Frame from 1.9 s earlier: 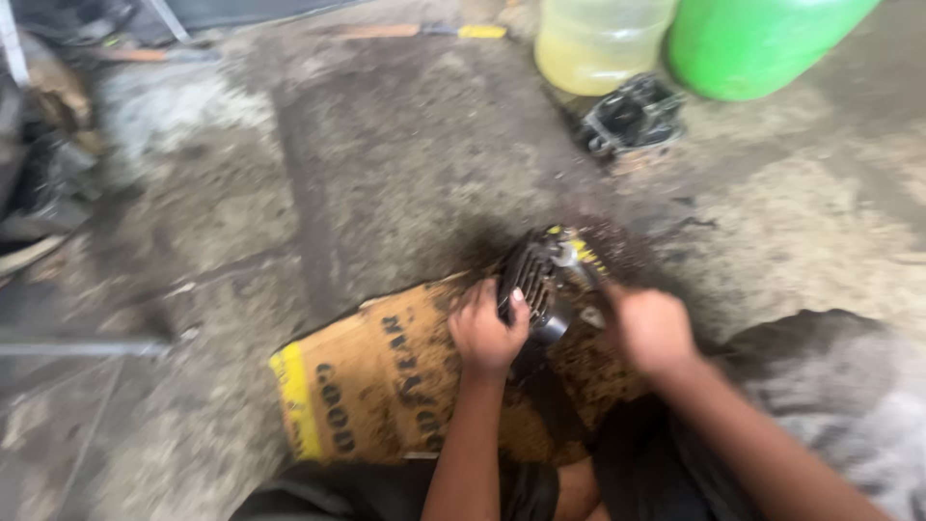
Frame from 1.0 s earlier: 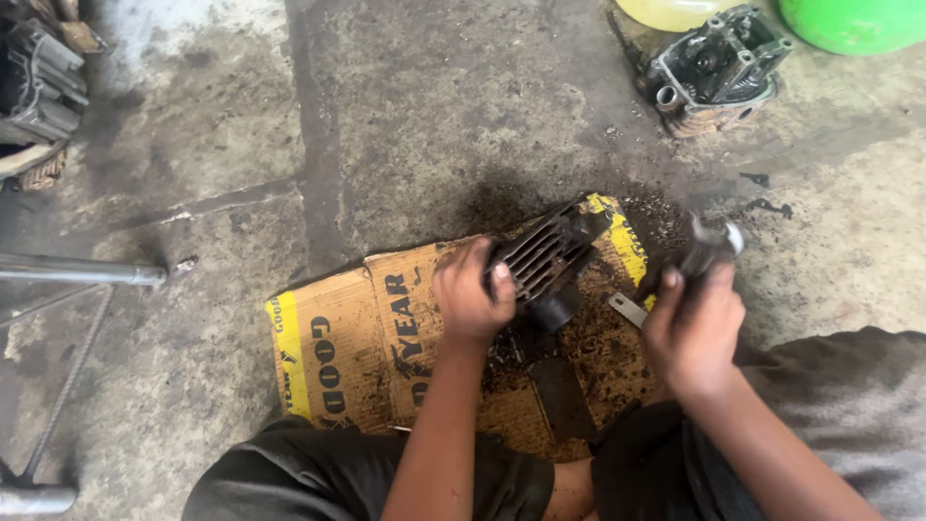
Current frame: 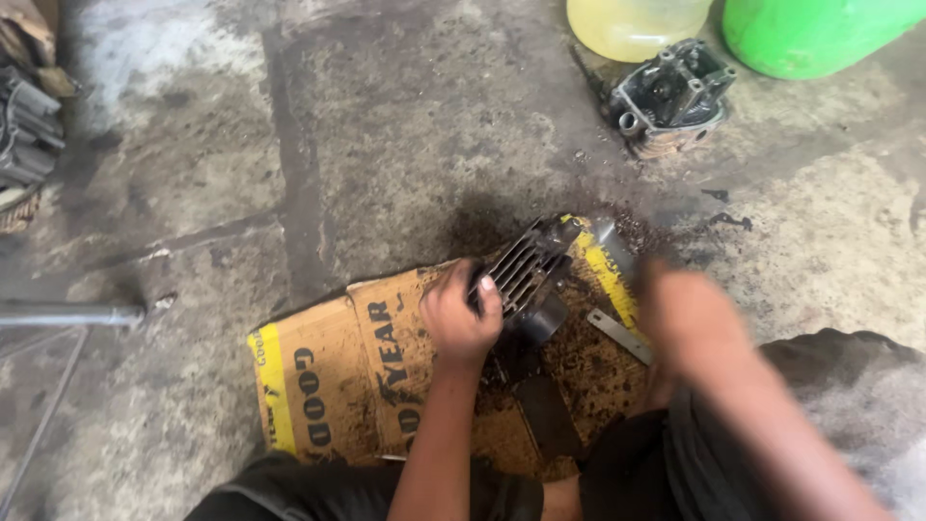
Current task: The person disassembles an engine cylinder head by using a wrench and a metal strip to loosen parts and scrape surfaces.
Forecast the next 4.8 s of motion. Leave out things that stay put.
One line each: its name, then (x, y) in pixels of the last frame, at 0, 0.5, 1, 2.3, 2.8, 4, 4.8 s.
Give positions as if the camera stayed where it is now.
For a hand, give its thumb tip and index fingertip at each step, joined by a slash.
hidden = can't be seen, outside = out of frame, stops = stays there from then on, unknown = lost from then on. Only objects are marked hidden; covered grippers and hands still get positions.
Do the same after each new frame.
finned metal engine cylinder: (527, 278) (527, 277) (515, 285) (509, 277) (520, 273) (500, 280) (517, 269)
silver open-ended wrench: (631, 272) (605, 289) (573, 300) (590, 279) (623, 255) (547, 406) (547, 406)
flat metal strip with a hole: (622, 336) (622, 336) (622, 336) (622, 336) (622, 336) (613, 334) (594, 265)
left hand: (487, 271)/(474, 257) (486, 265)/(477, 259) (478, 282)/(466, 267) (468, 268)/(459, 253) (477, 258)/(472, 253) (500, 224)/(456, 241) (562, 215)/(515, 224)
right hand: (645, 284)/(653, 274) (612, 310)/(617, 292) (608, 324)/(610, 301) (620, 303)/(614, 259) (620, 281)/(609, 293) (621, 336)/(626, 326) (592, 272)/(595, 262)

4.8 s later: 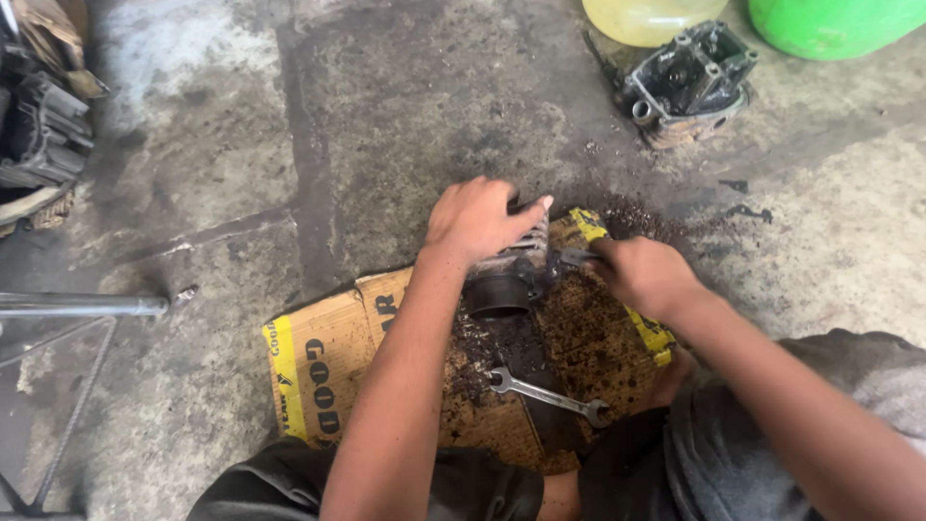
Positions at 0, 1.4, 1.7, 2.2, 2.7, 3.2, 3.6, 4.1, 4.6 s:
finned metal engine cylinder: (506, 260) (502, 237) (504, 240) (500, 246) (497, 233) (500, 243) (454, 239) (443, 296) (323, 333)
silver open-ended wrench: (547, 397) (547, 397) (547, 397) (547, 397) (547, 397) (547, 397) (547, 397) (547, 397) (522, 401)
flat metal strip with a hole: (584, 258) (584, 223) (566, 224) (587, 192) (544, 249) (594, 179) (616, 179) (578, 229) (584, 307)
left hand: (551, 206)/(506, 216) (541, 171)/(498, 187) (545, 179)/(504, 187) (540, 177)/(499, 186) (536, 170)/(498, 179) (537, 178)/(501, 191) (442, 169)/(414, 189) (373, 269)/(375, 275) (211, 349)/(268, 333)
right hand: (587, 264)/(591, 253) (590, 224)/(597, 218) (570, 224)/(577, 212) (591, 203)/(593, 188) (559, 238)/(555, 223) (591, 193)/(592, 181) (616, 178)/(621, 164) (583, 220)/(590, 211) (530, 414)/(535, 385)

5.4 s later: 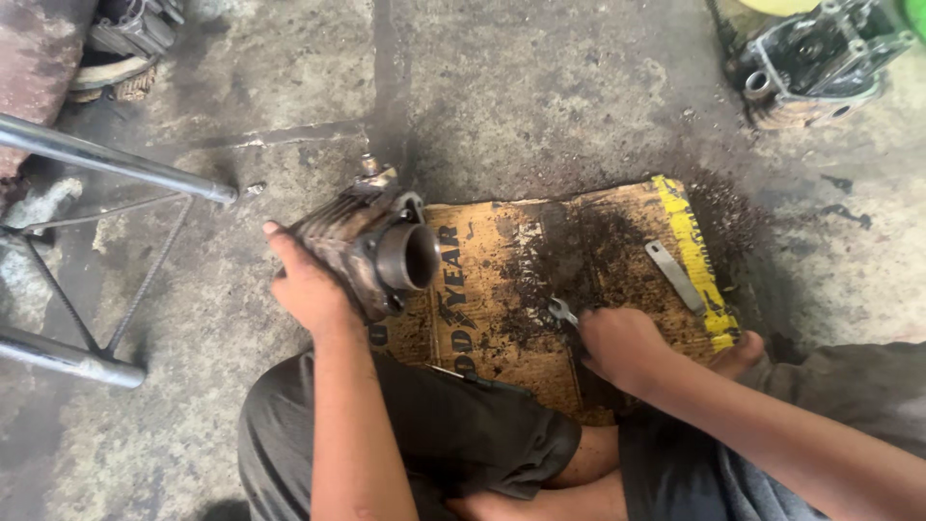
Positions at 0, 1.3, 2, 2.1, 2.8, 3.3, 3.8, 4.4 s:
finned metal engine cylinder: (362, 247) (373, 243) (382, 255) (384, 256) (384, 241) (378, 236) (378, 237) (374, 246)
silver open-ended wrench: (584, 333) (468, 492) stops
flat metal strip with a hole: (674, 276) (674, 276) (674, 276) (674, 276) (679, 282) (566, 306) (547, 312) (547, 312)
left hand: (262, 228)/(309, 249) (279, 212)/(319, 254) (295, 207)/(319, 252) (311, 203)/(330, 249) (304, 187)/(313, 238) (294, 185)/(308, 235) (281, 190)/(310, 234) (290, 191)/(306, 236)
right hand: (586, 363)/(598, 337) (509, 292)/(521, 269) (570, 289)/(595, 250) (539, 337)/(548, 290) (680, 280)/(701, 273) (576, 313)/(574, 291) (575, 280)/(586, 230) (584, 291)/(603, 237)

